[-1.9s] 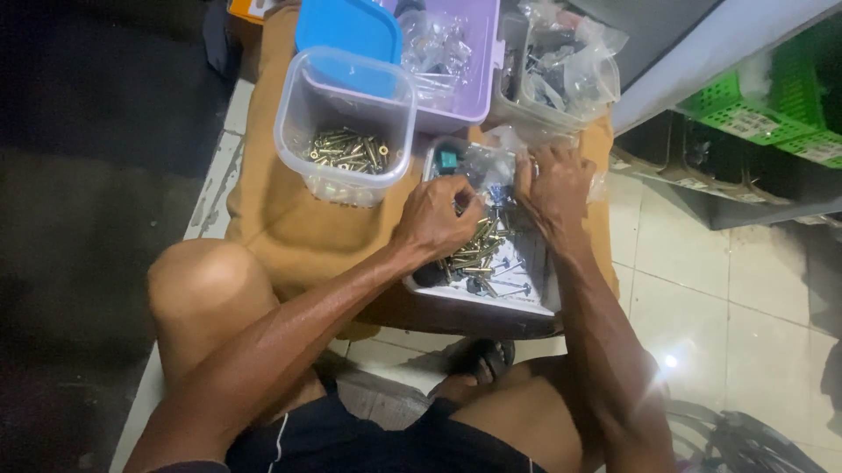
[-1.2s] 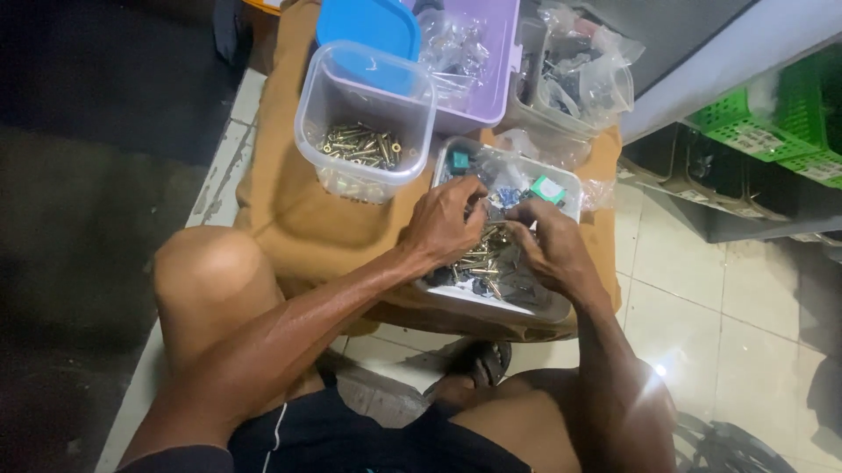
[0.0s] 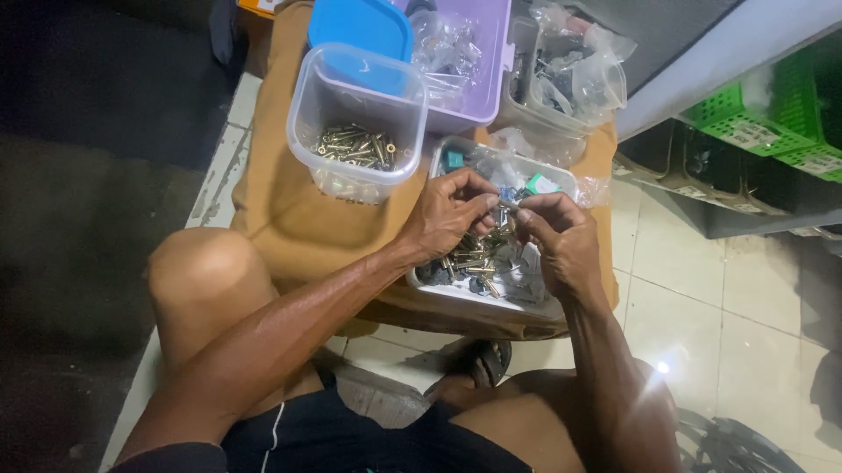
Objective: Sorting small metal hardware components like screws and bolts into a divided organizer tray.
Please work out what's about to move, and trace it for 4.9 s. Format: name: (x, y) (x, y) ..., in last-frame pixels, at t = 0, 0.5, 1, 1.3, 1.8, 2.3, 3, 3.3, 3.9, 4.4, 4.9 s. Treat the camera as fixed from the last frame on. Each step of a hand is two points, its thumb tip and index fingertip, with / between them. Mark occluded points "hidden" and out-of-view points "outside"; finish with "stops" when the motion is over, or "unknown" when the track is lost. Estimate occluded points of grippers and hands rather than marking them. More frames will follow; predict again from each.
left hand: (494, 196)/(496, 189) (495, 200)/(495, 192) (498, 212)/(502, 199) (494, 200)/(495, 201) (489, 199)/(491, 194) (494, 200)/(495, 197) (496, 200)/(495, 198) (497, 198)/(495, 198) (490, 193)/(489, 192) (493, 205)/(506, 210) (369, 53)/(361, 78)
right hand: (522, 210)/(527, 201) (515, 215)/(520, 205) (517, 215)/(518, 206) (513, 211)/(517, 203) (515, 215)/(522, 201) (524, 209)/(518, 214) (531, 200)/(520, 201) (516, 213)/(523, 204) (522, 207)/(530, 199) (527, 208)/(519, 199) (498, 244)/(500, 239)

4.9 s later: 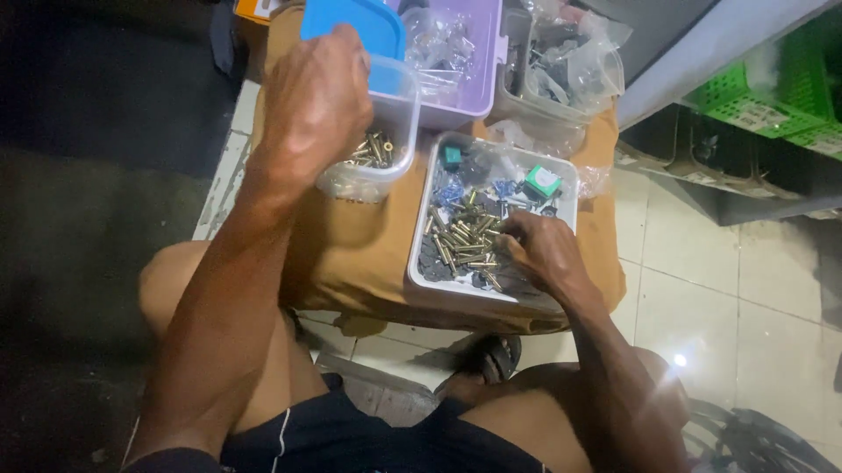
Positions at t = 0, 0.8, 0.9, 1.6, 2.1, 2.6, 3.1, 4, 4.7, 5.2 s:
left hand: (357, 54)/(351, 79) (501, 215)/(514, 185) (502, 219)/(510, 210) (491, 204)/(493, 198) (496, 199)/(496, 205) (503, 199)/(499, 218) (497, 198)/(500, 226) (508, 199)/(506, 225) (507, 198)/(511, 228) (491, 207)/(487, 221)
right hand: (499, 239)/(501, 234) (527, 202)/(528, 205) (524, 204)/(525, 209) (519, 204)/(519, 215) (521, 208)/(521, 200) (531, 205)/(530, 204) (526, 208)/(524, 200) (532, 209)/(530, 197) (533, 199)/(529, 183) (516, 201)/(508, 190)

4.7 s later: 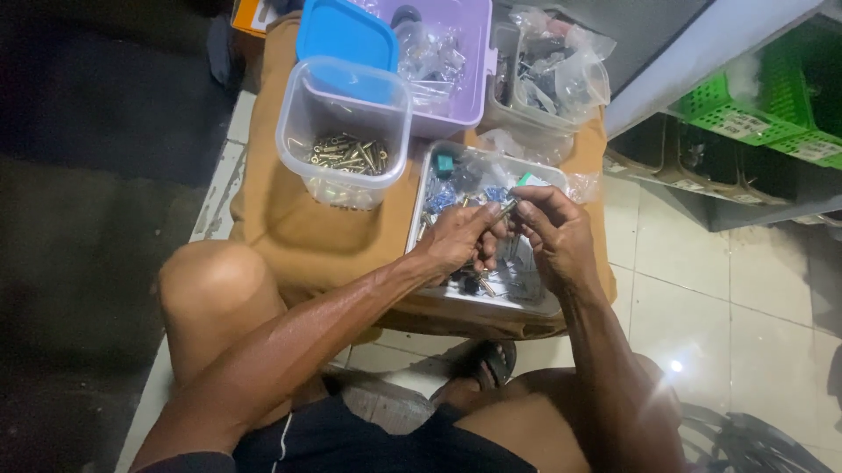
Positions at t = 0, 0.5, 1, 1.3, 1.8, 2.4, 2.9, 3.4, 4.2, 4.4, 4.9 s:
small brass tube fitting: (507, 206) (498, 211) (501, 223) (501, 221) (507, 210) (504, 186) hidden hidden hidden hidden hidden
small brass tube fitting: hidden hidden hidden hidden hidden hidden hidden hidden hidden (466, 199) (495, 195)
left hand: (496, 203)/(501, 232) (481, 212)/(478, 226) (498, 217)/(505, 212) (495, 218)/(498, 209) (493, 204)/(493, 196) (488, 166)/(492, 154) (353, 76)/(347, 54) (499, 232)/(502, 230) (456, 206)/(450, 210) (457, 202)/(465, 195) (477, 191)/(483, 183)
right hand: (521, 203)/(518, 189) (505, 205)/(497, 195) (499, 227)/(490, 209) (498, 227)/(502, 214) (522, 213)/(506, 206) (522, 193)/(518, 189) (390, 122)/(379, 103) (483, 238)/(480, 223) (470, 225)/(467, 220) (473, 206)/(470, 196) (511, 194)/(506, 195)

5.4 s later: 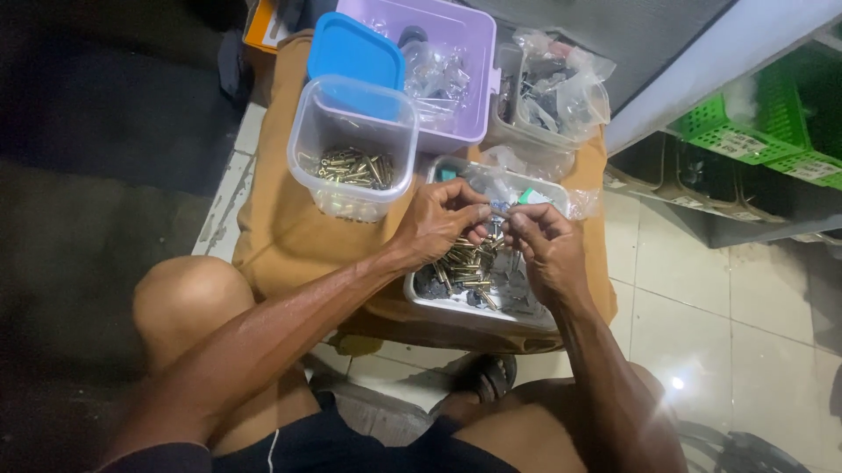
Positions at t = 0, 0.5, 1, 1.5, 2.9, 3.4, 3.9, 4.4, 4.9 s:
left hand: (489, 209)/(490, 202) (488, 208)/(488, 202) (491, 209)/(490, 202) (493, 208)/(493, 202) (362, 77)/(372, 79) (483, 245)/(485, 244) (489, 217)/(498, 209) (484, 208)/(488, 227) (489, 198)/(492, 234)
right hand: (515, 216)/(513, 213) (518, 216)/(518, 214) (519, 216)/(514, 218) (525, 211)/(517, 218) (414, 132)/(415, 116) (470, 251)/(470, 239) (507, 227)/(505, 221) (509, 227)/(516, 221) (519, 220)/(518, 211)

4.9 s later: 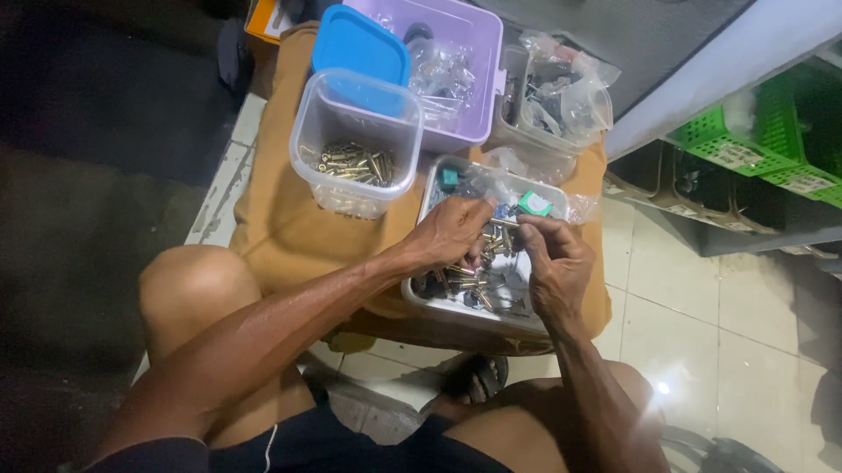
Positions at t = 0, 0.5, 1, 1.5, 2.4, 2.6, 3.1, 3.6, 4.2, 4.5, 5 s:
left hand: (492, 200)/(494, 235) (494, 203)/(497, 234) (494, 204)/(494, 237) (497, 212)/(502, 198) (499, 209)/(499, 215) (500, 218)/(500, 219) (491, 198)/(487, 214) (488, 215)/(504, 213) (364, 120)/(364, 137) (462, 134)/(466, 130) (506, 223)/(518, 217)
right hand: (521, 222)/(521, 213) (527, 224)/(519, 223) (510, 234)/(520, 224) (521, 228)/(528, 221) (517, 231)/(526, 224) (521, 227)/(526, 221) (524, 230)/(533, 223) (524, 224)/(526, 217) (472, 254)/(471, 254) (484, 246)/(479, 238) (528, 237)/(523, 231)

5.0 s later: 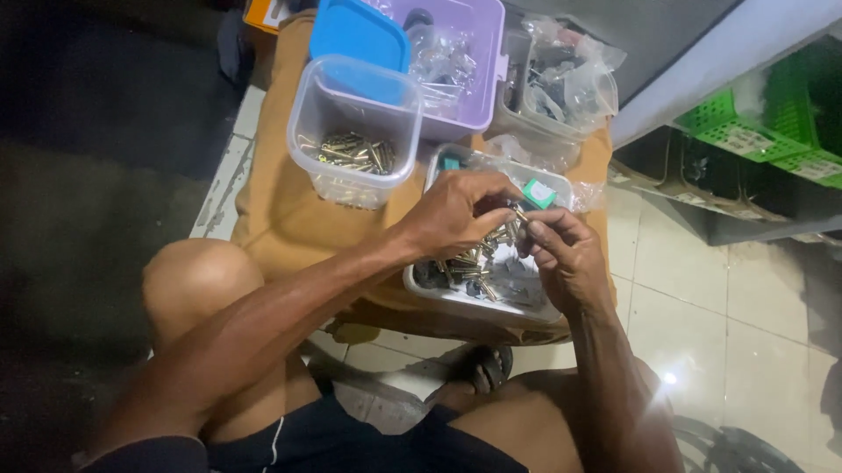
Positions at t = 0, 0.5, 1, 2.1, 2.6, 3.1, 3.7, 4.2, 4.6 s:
left hand: (509, 211)/(520, 205) (502, 203)/(502, 205) (503, 201)/(503, 201) (504, 207)/(504, 203) (501, 209)/(503, 204) (504, 207)/(501, 201) (514, 211)/(516, 203) (507, 200)/(505, 196) (527, 196)/(526, 190)
right hand: (531, 226)/(526, 219) (526, 220)/(536, 209) (520, 222)/(530, 210) (521, 220)/(528, 213) (536, 211)/(518, 217) (518, 222)/(529, 210) (527, 222)/(532, 214) (530, 221)/(541, 215) (531, 212)/(541, 203)

